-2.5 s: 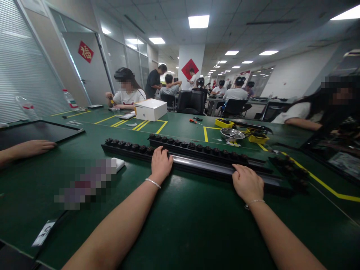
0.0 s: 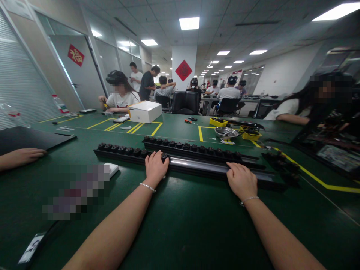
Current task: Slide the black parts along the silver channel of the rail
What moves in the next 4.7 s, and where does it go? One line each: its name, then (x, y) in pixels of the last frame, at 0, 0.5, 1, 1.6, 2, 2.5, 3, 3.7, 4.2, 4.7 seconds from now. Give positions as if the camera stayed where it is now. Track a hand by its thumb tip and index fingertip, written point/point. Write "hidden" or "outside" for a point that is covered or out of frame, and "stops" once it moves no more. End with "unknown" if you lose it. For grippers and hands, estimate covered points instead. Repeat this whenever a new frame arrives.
small black plastic part: (164, 157) (165, 157) (166, 157) (167, 157) (168, 157) (170, 157) (171, 157) (172, 158) stops
left hand: (167, 158)/(162, 152) (169, 158)/(166, 154) (169, 159)/(166, 154) (171, 158)/(167, 154) (172, 158)/(169, 154) (173, 159)/(170, 155) (174, 159)/(171, 155) (175, 159)/(173, 155) stops

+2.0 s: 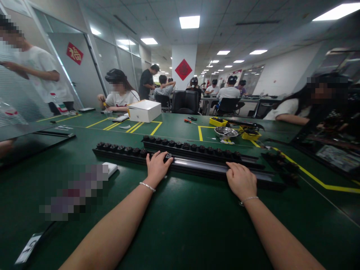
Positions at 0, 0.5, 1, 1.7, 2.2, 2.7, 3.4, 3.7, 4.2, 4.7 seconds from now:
small black plastic part: (168, 157) (169, 156) (170, 157) (172, 157) (173, 157) (174, 158) (175, 158) (176, 159) (179, 159) (181, 160)
left hand: (171, 158)/(169, 154) (172, 158)/(169, 154) (173, 158)/(171, 155) (175, 158)/(172, 155) (177, 159)/(173, 155) (177, 159)/(175, 155) (178, 160)/(174, 155) (177, 161)/(172, 162) (176, 160)/(174, 162) (172, 161)/(176, 161)

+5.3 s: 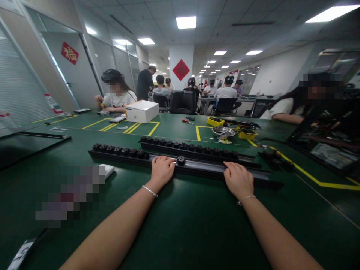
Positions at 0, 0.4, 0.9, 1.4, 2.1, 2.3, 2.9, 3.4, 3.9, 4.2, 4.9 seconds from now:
small black plastic part: (181, 160) (182, 160) (182, 161) (183, 161) (185, 162) (186, 162) (187, 162) (188, 163) stops
left hand: (172, 162)/(177, 162) (172, 163)/(177, 162) (173, 164)/(178, 163) (174, 164)/(178, 163) (176, 165)/(179, 163) (177, 165)/(180, 163) (179, 166)/(182, 164) (180, 166)/(183, 164) (181, 166)/(183, 164) stops

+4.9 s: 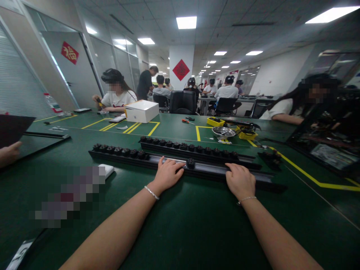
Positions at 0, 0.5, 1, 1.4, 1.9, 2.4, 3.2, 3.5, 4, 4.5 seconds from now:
small black plastic part: (191, 164) (192, 163) (194, 164) (194, 163) (195, 164) (196, 164) (198, 164) (199, 165) (201, 165) (205, 166)
right hand: (231, 171)/(226, 164) (221, 171)/(216, 165) (207, 177)/(200, 169) (207, 178)/(198, 168) (209, 179)/(199, 168) (210, 179)/(200, 169) (211, 178)/(202, 170) (211, 178)/(203, 170) (213, 178)/(205, 170) (216, 178)/(209, 170)

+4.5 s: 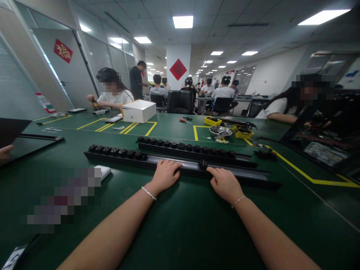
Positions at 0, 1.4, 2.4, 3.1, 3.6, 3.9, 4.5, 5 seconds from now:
small black plastic part: (203, 165) (207, 165) (209, 165) (212, 166) (213, 166) (214, 166) (216, 166) (217, 167)
right hand: (214, 177)/(206, 170) (215, 177)/(210, 171) (217, 176)/(212, 172) (218, 175)/(215, 173) (220, 175)/(217, 173) (221, 175)/(217, 173) (224, 175)/(219, 174) (226, 175)/(220, 173)

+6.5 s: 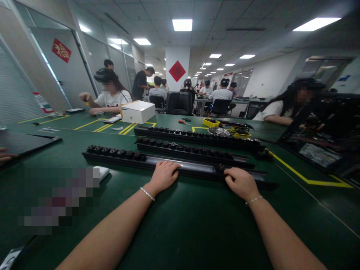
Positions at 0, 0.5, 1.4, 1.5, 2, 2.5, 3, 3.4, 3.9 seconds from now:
small black plastic part: (220, 169) (222, 170) (225, 169) (226, 169) (231, 170) (233, 170) (233, 169) (234, 169) (237, 170)
right hand: (228, 175)/(224, 176) (229, 174)/(226, 177) (232, 174)/(230, 177) (228, 172)/(231, 177) (226, 170)/(229, 164) (228, 170)/(230, 162) (229, 170)/(232, 161) (232, 171)/(233, 162) (234, 171)/(235, 163)

